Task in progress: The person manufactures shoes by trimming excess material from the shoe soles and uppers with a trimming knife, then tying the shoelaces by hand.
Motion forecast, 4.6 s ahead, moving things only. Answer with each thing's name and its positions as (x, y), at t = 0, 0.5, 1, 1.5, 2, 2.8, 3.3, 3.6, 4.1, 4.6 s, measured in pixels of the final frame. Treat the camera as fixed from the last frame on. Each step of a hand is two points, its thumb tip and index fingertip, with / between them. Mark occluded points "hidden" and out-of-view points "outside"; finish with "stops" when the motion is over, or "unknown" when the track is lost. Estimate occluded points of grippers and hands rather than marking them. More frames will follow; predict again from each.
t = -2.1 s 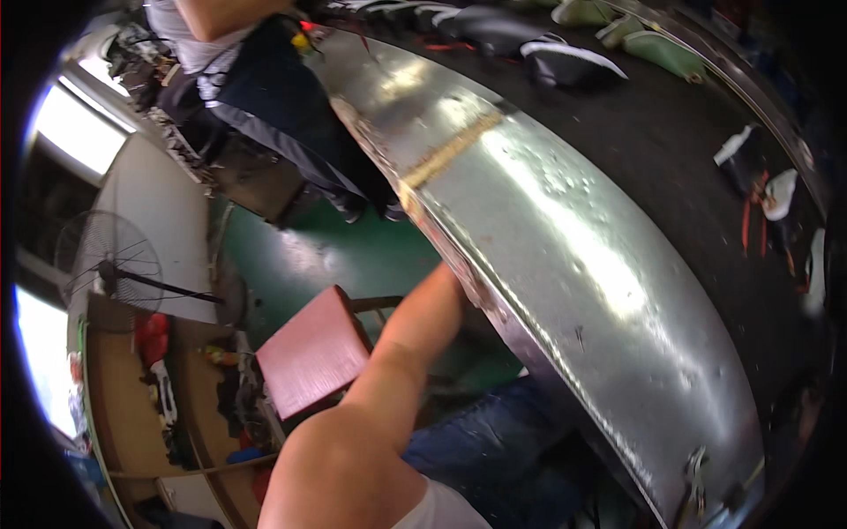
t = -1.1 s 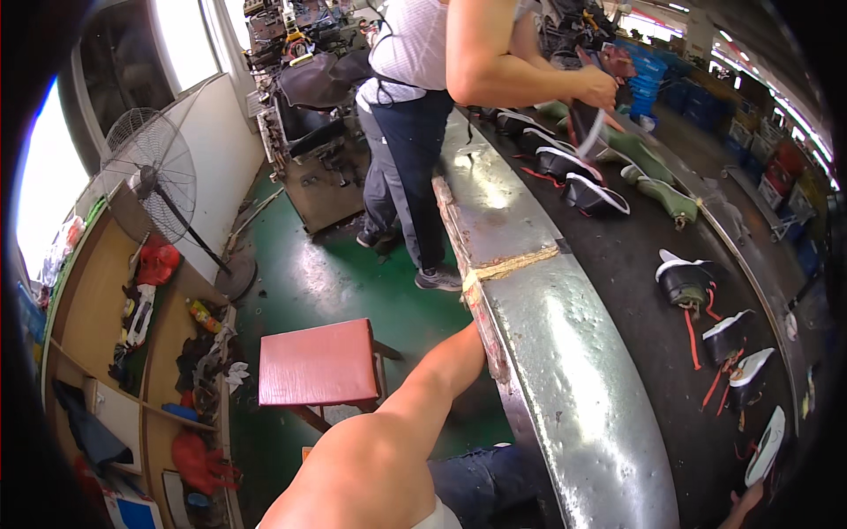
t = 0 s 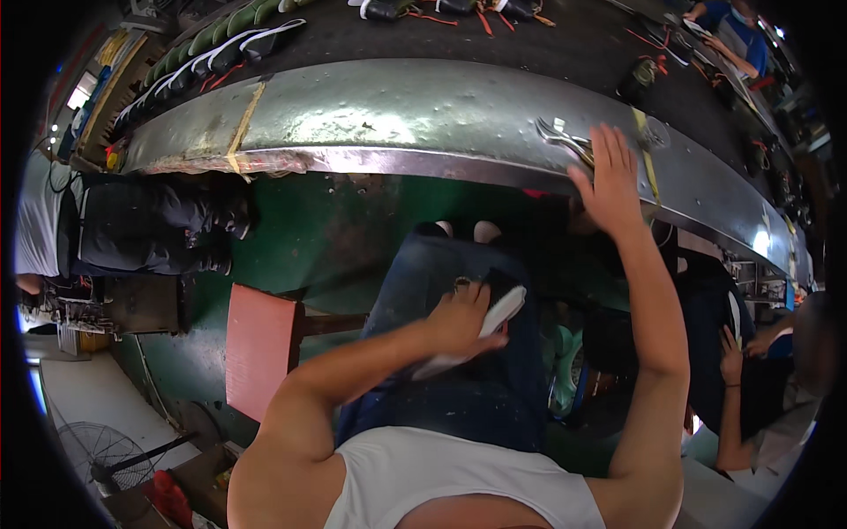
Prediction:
black shoe with white insole and orange laces: (484, 325) (450, 313) (444, 319) (440, 315) (439, 312) (474, 313) (479, 317) (477, 305) stops
metal pliers with yellowish handles: (572, 143) (534, 290) (479, 318) (470, 289) (475, 266) (499, 340) (486, 338) (476, 340) (507, 312) (499, 280)
left hand: (497, 336)/(490, 283) (461, 274)/(457, 232) (443, 275)/(446, 243) (432, 268)/(438, 245) (434, 258)/(434, 239) (450, 320)/(468, 287) (450, 325)/(459, 300) (442, 290)/(452, 289) (466, 308)/(470, 276) (459, 317)/(444, 287)
right hand: (575, 171)/(589, 146) (540, 307)/(530, 310) (490, 321)/(471, 330) (481, 307)/(487, 299) (469, 303)/(480, 287) (507, 366)/(510, 352) (514, 355)/(517, 334) (492, 363)/(495, 344) (513, 333)/(518, 333) (505, 299)/(514, 302)

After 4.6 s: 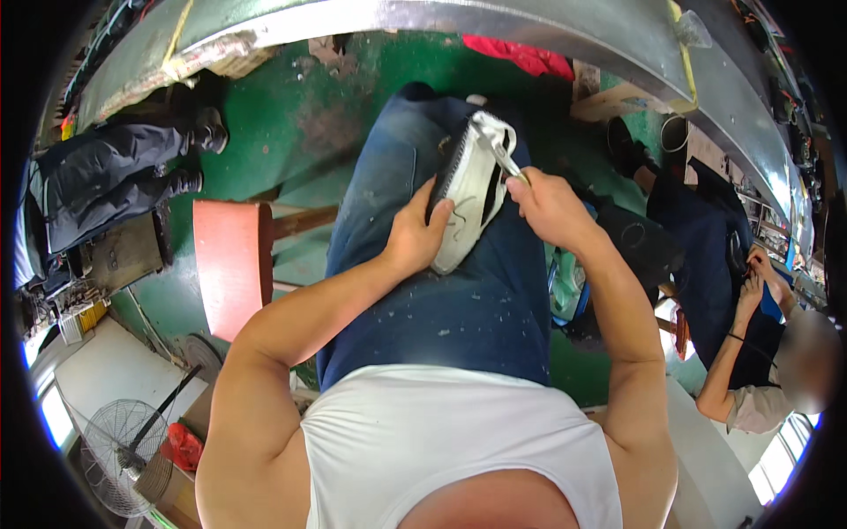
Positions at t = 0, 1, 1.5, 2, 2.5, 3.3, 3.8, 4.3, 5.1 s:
black shoe with white insole and orange laces: (471, 189) (477, 195) (484, 193) (490, 195) (472, 190) (469, 199) (472, 196) (476, 191) (477, 191)
metal pliers with yellowish handles: (504, 157) (540, 221) (513, 206) (527, 194) (497, 197) (516, 153) (497, 214) (504, 209) (489, 246)
left hand: (452, 202)/(432, 165) (479, 185)/(472, 134) (466, 171)/(459, 175) (477, 179)/(468, 177) (479, 154)/(475, 141) (491, 165)/(482, 156) (494, 168)/(480, 157) (486, 176)/(486, 153) (486, 203)/(465, 143)
right hand: (509, 182)/(520, 186) (534, 248)/(529, 246) (521, 229)/(515, 230) (544, 224)/(544, 225) (495, 226)/(495, 234) (527, 179)/(533, 198) (521, 236)/(530, 211) (518, 224)/(523, 210) (516, 274)/(520, 261)

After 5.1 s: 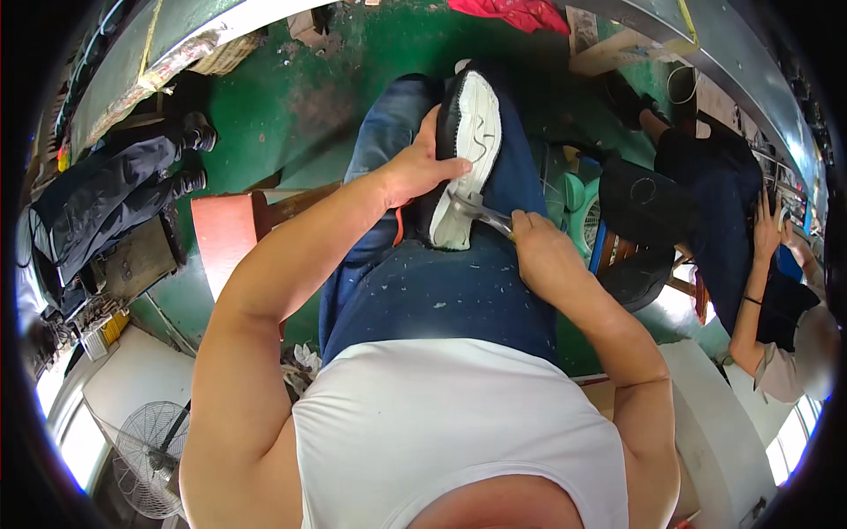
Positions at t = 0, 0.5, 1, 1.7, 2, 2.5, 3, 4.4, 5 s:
black shoe with white insole and orange laces: (463, 159) (467, 166) (468, 166) (452, 163) (445, 162) (437, 176) (436, 145) (430, 130) (438, 143)
metal pliers with yellowish handles: (484, 216) (517, 237) (500, 139) outside outside stops
left hand: (472, 171)/(446, 110) (460, 215)/(424, 151) (460, 222)/(426, 144) (415, 124)/(423, 122) (437, 154)/(435, 139) (458, 154)/(462, 155) (448, 157)/(441, 159) (429, 98)/(426, 134) (416, 152)/(417, 137)
right hand: (514, 242)/(518, 228) (526, 271)/(534, 275) (504, 164)/(514, 178) outside (482, 199)/(494, 199) (399, 86)/(421, 96) (464, 212)/(468, 204) (438, 156)/(453, 147) (463, 113)/(452, 112)

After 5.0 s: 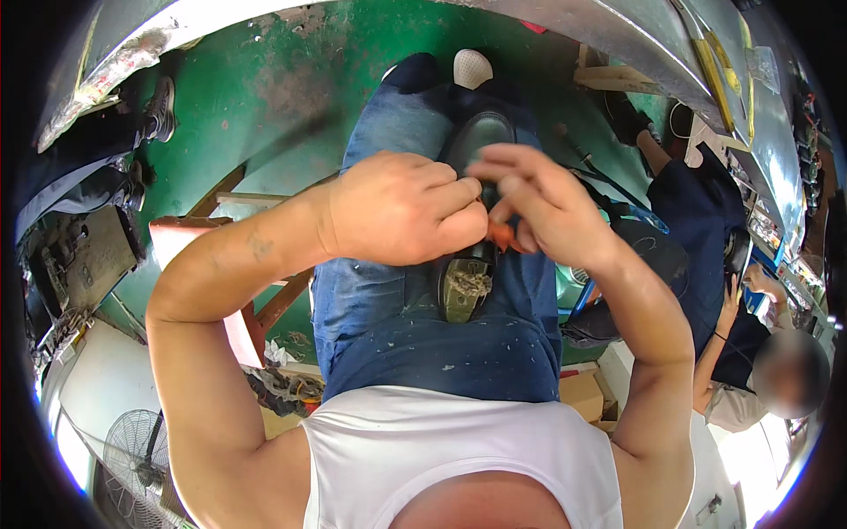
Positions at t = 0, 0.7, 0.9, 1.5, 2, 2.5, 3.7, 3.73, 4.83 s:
black shoe with white insole and orange laces: (472, 218) (475, 221) (477, 222) (491, 225) (486, 225) (489, 230) (486, 231) (485, 230) (475, 221)
left hand: (443, 225)/(451, 213) (413, 211)/(392, 207) (389, 222)/(382, 183) (474, 189)/(477, 178) (489, 189)/(494, 170) (460, 190)/(458, 177) (493, 237)/(515, 205) (494, 235)/(516, 205) (379, 241)/(378, 222)
right hand: (507, 184)/(489, 174) (539, 177)/(529, 186) (538, 180)/(530, 190) (523, 180)/(517, 186) (523, 176)/(516, 182) (527, 178)/(523, 174) (487, 230)/(481, 237) (488, 228)/(481, 235) (439, 297)/(496, 221)

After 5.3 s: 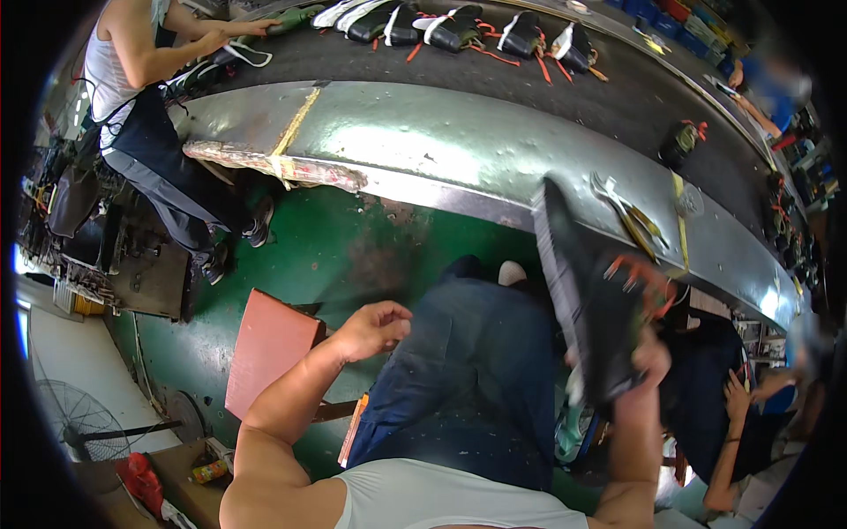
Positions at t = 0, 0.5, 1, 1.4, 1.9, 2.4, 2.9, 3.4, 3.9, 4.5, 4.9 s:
black shoe with white insole and orange laces: (596, 294) (682, 137) (678, 141) (678, 141) (678, 141) (678, 141) (678, 141) (678, 141) (678, 141) hidden hidden
metal pliers with yellowish handles: (629, 214) (629, 214) (629, 214) (622, 220) (627, 218) hidden hidden hidden (560, 310) (539, 400) (548, 393)
black shoe with white insole and orange laces: (371, 21) (371, 21) (371, 21) (370, 20) (317, 50) (509, 354) (534, 344) (538, 321) (528, 321) (510, 391) (513, 390)
left hand: (408, 324)/(411, 318) (398, 214)/(410, 217) (356, 32)/(348, 45) (368, 18)/(355, 35) (254, 72)/(258, 71) (444, 259)/(461, 243) (346, 148)/(364, 141) (357, 145)/(371, 142) (493, 273)/(489, 246) (510, 351)/(521, 319) (517, 348)/(521, 310)
right hand: (643, 348)/(611, 292) (665, 134)/(674, 141) (635, 246)/(652, 223) (626, 234)/(640, 209) (629, 235)/(626, 223) (535, 382)/(508, 353) (547, 362)/(540, 345) (551, 334)/(540, 324) (521, 354)/(536, 327) (528, 430)/(525, 415) (541, 417)/(527, 408)

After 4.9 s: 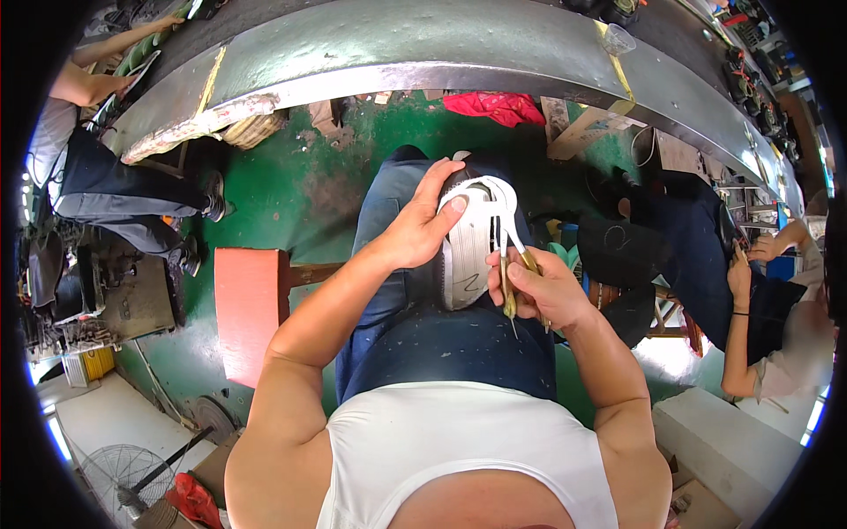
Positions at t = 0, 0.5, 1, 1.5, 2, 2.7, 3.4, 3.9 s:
metal pliers with yellowish handles: (508, 242) (503, 221) (506, 201) (496, 200) (521, 234) (479, 262) (510, 203) (490, 212)
black shoe with white insole and orange laces: (466, 243) (468, 238) (462, 228) (458, 225) (472, 232) (468, 224) (470, 219) (463, 226)
left hand: (460, 201)/(457, 165) (466, 193)/(468, 167) (457, 179)/(460, 164) (444, 210)/(445, 177) (456, 268)/(446, 226) (433, 220)/(436, 217) (459, 236)/(467, 203) (447, 251)/(425, 229)
right hand: (507, 268)/(492, 266) (503, 248)/(506, 241) (514, 226)/(518, 229) (479, 228)/(497, 220) (516, 272)/(522, 255) (495, 284)/(496, 262) (512, 229)/(520, 228) (492, 242)/(503, 242)

